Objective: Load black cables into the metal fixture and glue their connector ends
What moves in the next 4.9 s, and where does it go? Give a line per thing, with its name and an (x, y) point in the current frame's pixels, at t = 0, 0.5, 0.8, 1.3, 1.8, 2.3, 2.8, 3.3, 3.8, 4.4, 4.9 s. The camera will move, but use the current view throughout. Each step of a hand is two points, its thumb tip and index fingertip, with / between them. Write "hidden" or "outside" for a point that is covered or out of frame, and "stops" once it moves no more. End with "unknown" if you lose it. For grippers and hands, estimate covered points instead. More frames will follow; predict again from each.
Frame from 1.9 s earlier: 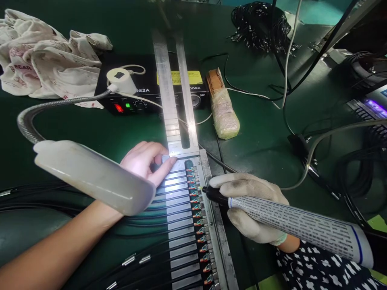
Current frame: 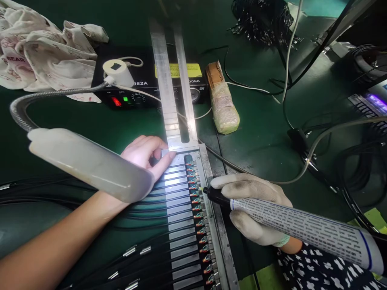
glue tube with printed label and black nozzle: (299, 225) (311, 247) (303, 239) (305, 241) (302, 240) (301, 234) (307, 251) (306, 252) (303, 249) (296, 244) (296, 244)
right hand: (232, 209)/(224, 193) (241, 224)/(230, 210) (237, 219)/(225, 203) (239, 221)/(228, 207) (240, 221)/(228, 209) (237, 218)/(227, 203) (242, 228)/(230, 215) (244, 230)/(231, 217) (241, 227)/(228, 213) stops

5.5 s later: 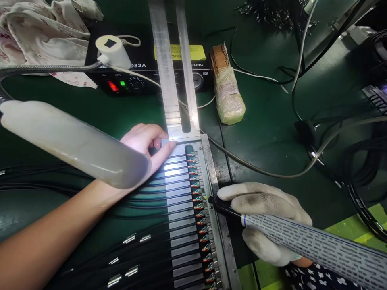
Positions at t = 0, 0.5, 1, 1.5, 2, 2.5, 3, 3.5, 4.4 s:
glue tube with printed label and black nozzle: (308, 242) (311, 243) (324, 254) (337, 282) (339, 280) (338, 279) (335, 273) (338, 276) outside
right hand: (248, 223)/(234, 207) (248, 221)/(235, 207) (248, 226)/(238, 213) (248, 237)/(239, 226) (250, 238)/(239, 226) (249, 238)/(240, 224) (249, 235)/(240, 219) (253, 236)/(244, 221) (251, 249)/(243, 233)

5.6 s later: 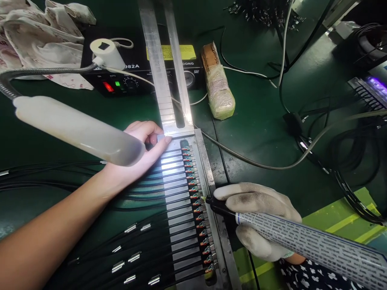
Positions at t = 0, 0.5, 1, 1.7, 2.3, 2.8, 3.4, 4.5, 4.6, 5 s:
glue tube with printed label and black nozzle: (304, 240) (302, 242) (300, 241) (297, 249) (297, 248) (296, 251) (296, 248) (304, 242) stops
right hand: (241, 219)/(229, 206) (243, 221)/(229, 208) (242, 221)/(229, 208) (239, 224)/(226, 214) (241, 224)/(227, 212) (239, 220)/(227, 214) (237, 221)/(224, 213) (243, 220)/(231, 208) (241, 220)/(229, 208) (240, 221)/(233, 208)

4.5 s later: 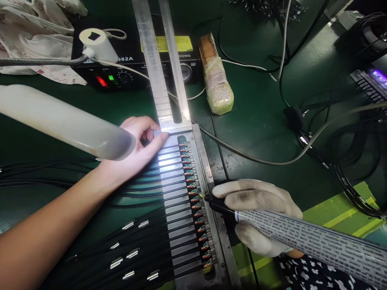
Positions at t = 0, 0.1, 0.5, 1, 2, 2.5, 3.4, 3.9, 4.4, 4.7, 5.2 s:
glue tube with printed label and black nozzle: (303, 237) (303, 237) (306, 238) (314, 260) (328, 265) (315, 263) (319, 267) (313, 259) (311, 256) (316, 262) (328, 274)
right hand: (241, 215)/(228, 204) (239, 215)/(227, 203) (238, 217)/(230, 204) (238, 229)/(230, 214) (250, 237)/(243, 221) (242, 233)/(232, 217) (248, 232)/(234, 221) (244, 229)/(231, 216) (243, 228)/(231, 214) (245, 232)/(234, 218) (251, 240)/(242, 229)

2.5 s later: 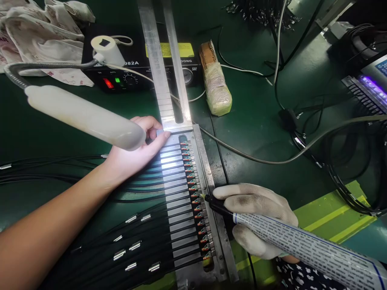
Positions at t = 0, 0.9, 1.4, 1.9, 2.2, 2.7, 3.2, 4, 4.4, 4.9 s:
glue tube with printed label and black nozzle: (301, 242) (303, 245) (298, 239) (297, 236) (301, 240) (310, 249) (313, 264) (316, 267) (313, 263) (312, 260)
right hand: (238, 222)/(229, 206) (243, 220)/(231, 209) (240, 218)/(228, 205) (239, 217)/(228, 203) (240, 220)/(231, 206) (246, 227)/(237, 215) (240, 235)/(233, 219) (242, 236)/(236, 223) (244, 233)/(234, 220) (243, 229)/(233, 216)

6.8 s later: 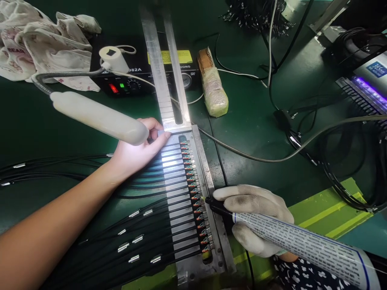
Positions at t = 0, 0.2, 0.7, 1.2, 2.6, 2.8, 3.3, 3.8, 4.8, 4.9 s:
glue tube with printed label and black nozzle: (296, 240) (298, 244) (307, 266) (304, 260) (303, 257) (302, 255) (306, 262) (327, 280) (315, 282) (314, 281)
right hand: (237, 219)/(227, 206) (238, 222)/(230, 208) (244, 237)/(235, 226) (238, 233)/(231, 219) (239, 230)/(230, 218) (240, 231)/(231, 219) (243, 236)/(235, 223) (255, 247)/(245, 234) (247, 250)/(236, 238) (247, 250)/(236, 237)

